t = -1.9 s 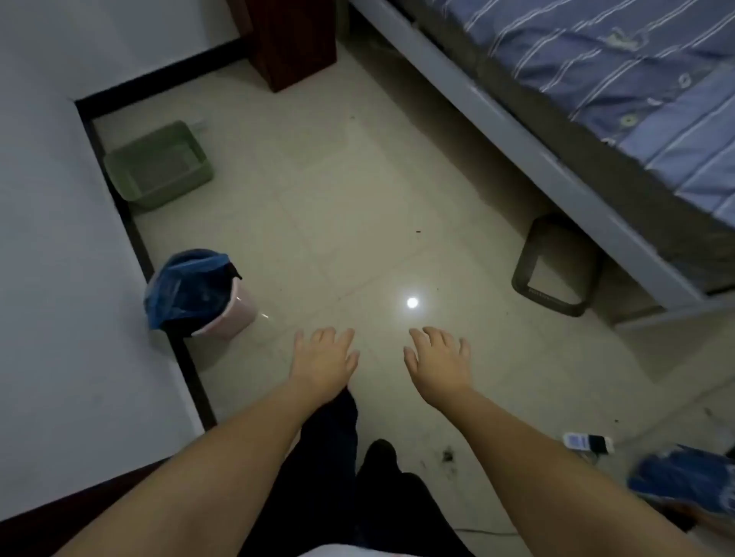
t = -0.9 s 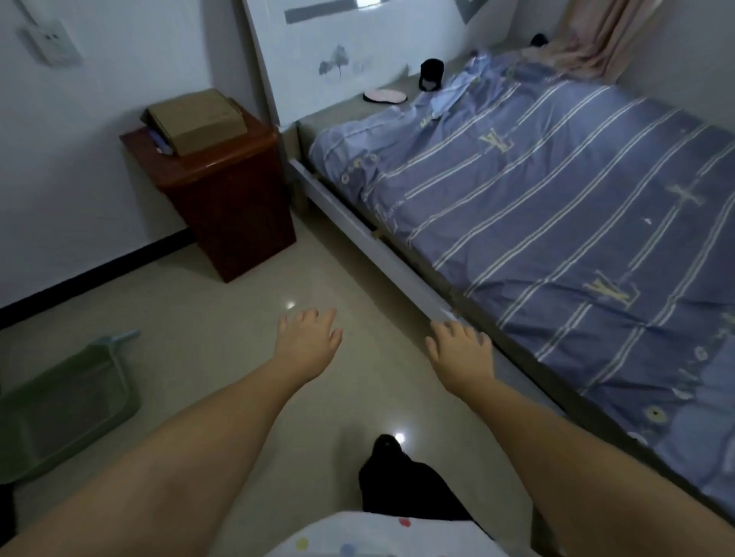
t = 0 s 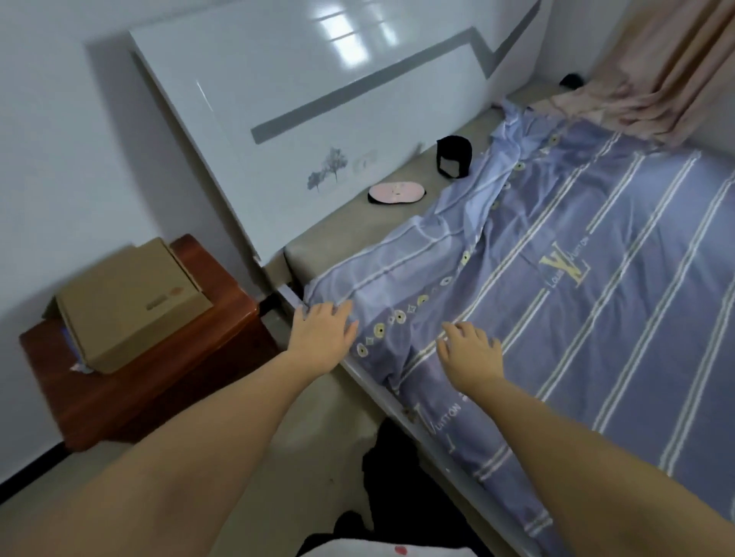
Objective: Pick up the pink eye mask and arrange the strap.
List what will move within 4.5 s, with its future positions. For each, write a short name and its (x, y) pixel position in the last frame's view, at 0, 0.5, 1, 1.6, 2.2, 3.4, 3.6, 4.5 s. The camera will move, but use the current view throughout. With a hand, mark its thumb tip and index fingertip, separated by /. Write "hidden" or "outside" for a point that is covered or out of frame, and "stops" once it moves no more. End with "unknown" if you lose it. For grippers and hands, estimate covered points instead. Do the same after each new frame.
pink eye mask: (396, 193) (396, 193) (400, 193) (404, 177) (442, 141) (394, 208) (397, 208) (360, 270)
left hand: (354, 321)/(349, 300) (363, 205)/(356, 199) (387, 192)/(388, 185) (399, 163)/(398, 172) (435, 120)/(438, 122) (308, 228)/(330, 224) (337, 246)/(370, 281) (317, 277)/(346, 237)
right hand: (443, 338)/(445, 326) (417, 211)/(419, 209) (408, 198)/(418, 202) (420, 173)/(431, 170) (444, 136)/(457, 153) (402, 210)/(382, 191) (409, 205)/(386, 194) (356, 277)/(338, 283)

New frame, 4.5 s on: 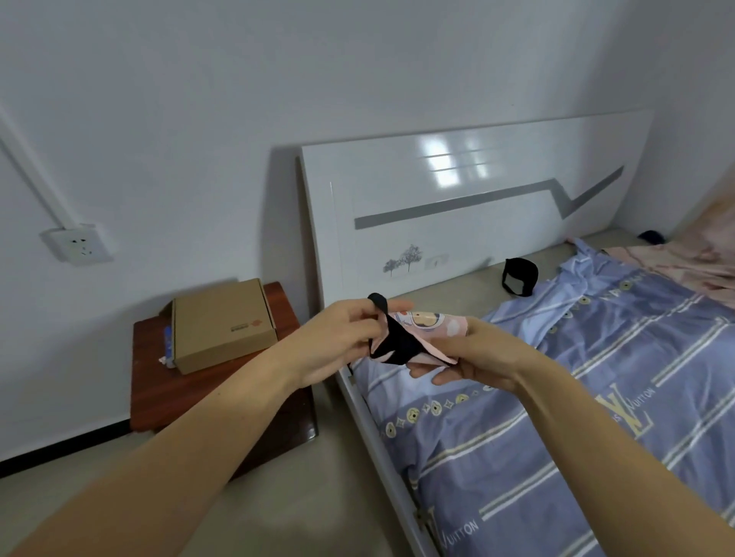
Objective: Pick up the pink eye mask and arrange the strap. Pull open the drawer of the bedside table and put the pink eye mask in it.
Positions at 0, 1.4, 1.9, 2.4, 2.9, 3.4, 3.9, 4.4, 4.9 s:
pink eye mask: (419, 336) (321, 341) (275, 371) (259, 414) (277, 384) (282, 394) (294, 417) (271, 433) (205, 429)
wooden bedside table drawer: hidden (212, 408) (212, 408) (212, 408) (238, 402) (240, 404) (250, 424) stops
left hand: (388, 332)/(416, 310) (293, 317)/(308, 309) (255, 358)/(258, 359) (197, 430)/(202, 428) (173, 434)/(160, 420) (171, 454)/(158, 439) (176, 475)/(168, 478) (177, 476)/(165, 455) (193, 432)/(191, 430)
right hand: (414, 341)/(400, 342) (341, 334)/(328, 340) (287, 355)/(281, 370) (279, 407)/(277, 413) (300, 381)/(301, 377) (302, 387)/(302, 388) (315, 412)/(315, 411) (294, 426)/(292, 431) (218, 422)/(222, 418)

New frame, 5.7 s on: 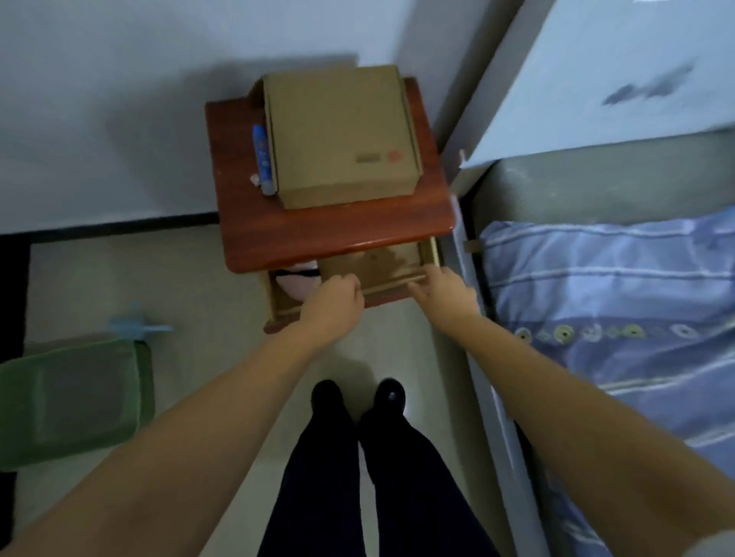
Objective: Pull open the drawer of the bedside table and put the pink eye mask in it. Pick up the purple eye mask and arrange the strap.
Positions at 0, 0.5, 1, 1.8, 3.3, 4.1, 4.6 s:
left hand: (355, 289)/(356, 290) (680, 205)/(681, 184) outside (675, 195)/(681, 189) outside unknown
right hand: (411, 282)/(421, 274) outside outside outside outside outside outside

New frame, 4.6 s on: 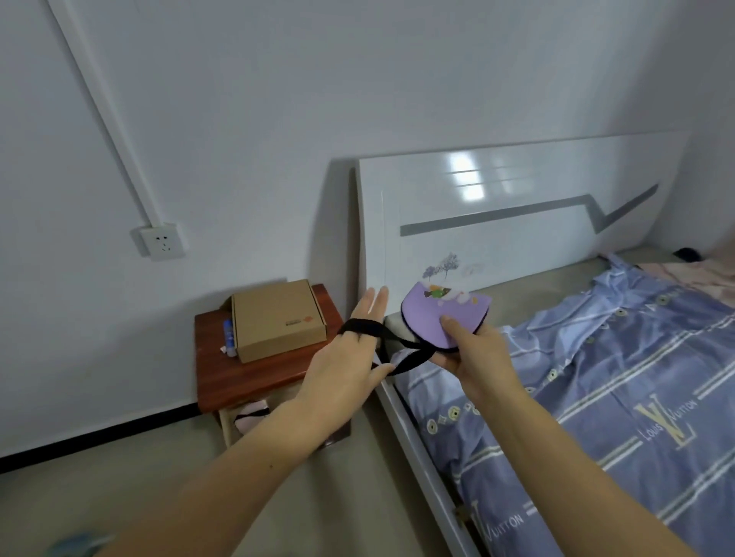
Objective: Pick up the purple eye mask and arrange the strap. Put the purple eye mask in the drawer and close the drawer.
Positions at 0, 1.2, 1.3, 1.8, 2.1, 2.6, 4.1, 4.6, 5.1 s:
purple eye mask with black backing: (443, 314) (439, 308) (434, 306) (394, 340) (392, 352) (392, 403) (338, 333) (281, 357) (294, 390)
left hand: (396, 366)/(385, 288) (368, 324)/(386, 344) (379, 385)/(386, 413) (374, 357)/(391, 287) (376, 358)/(389, 325) (373, 387)/(387, 370) (311, 347)/(315, 348) (274, 360)/(279, 359) (286, 403)/(290, 404)
right hand: (439, 319)/(437, 309) (436, 313)/(441, 298) (432, 312)/(437, 296) (392, 343)/(387, 335) (411, 300)/(362, 317) (367, 339)/(363, 338) (359, 341)/(355, 337) (300, 358)/(299, 371) (311, 399)/(310, 401)

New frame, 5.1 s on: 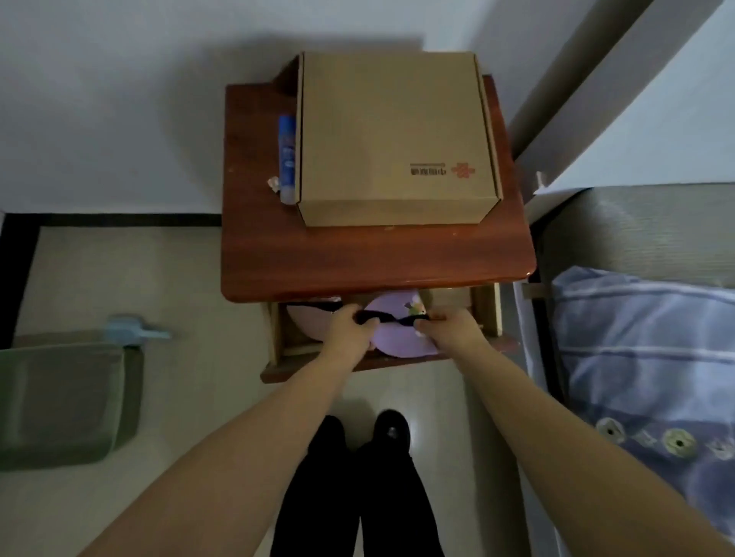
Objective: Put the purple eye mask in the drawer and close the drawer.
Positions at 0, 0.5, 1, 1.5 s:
purple eye mask with black backing: (400, 325) (383, 309) stops
wooden bedside table drawer: (388, 348) (388, 348) (388, 348) (386, 308)
left hand: (373, 320)/(379, 322) (354, 314)/(354, 280) (330, 379)/(334, 376) (309, 322)/(314, 314)
right hand: (417, 323)/(415, 329) (401, 296)/(405, 292) (442, 353)/(431, 363) (444, 308)/(435, 303)

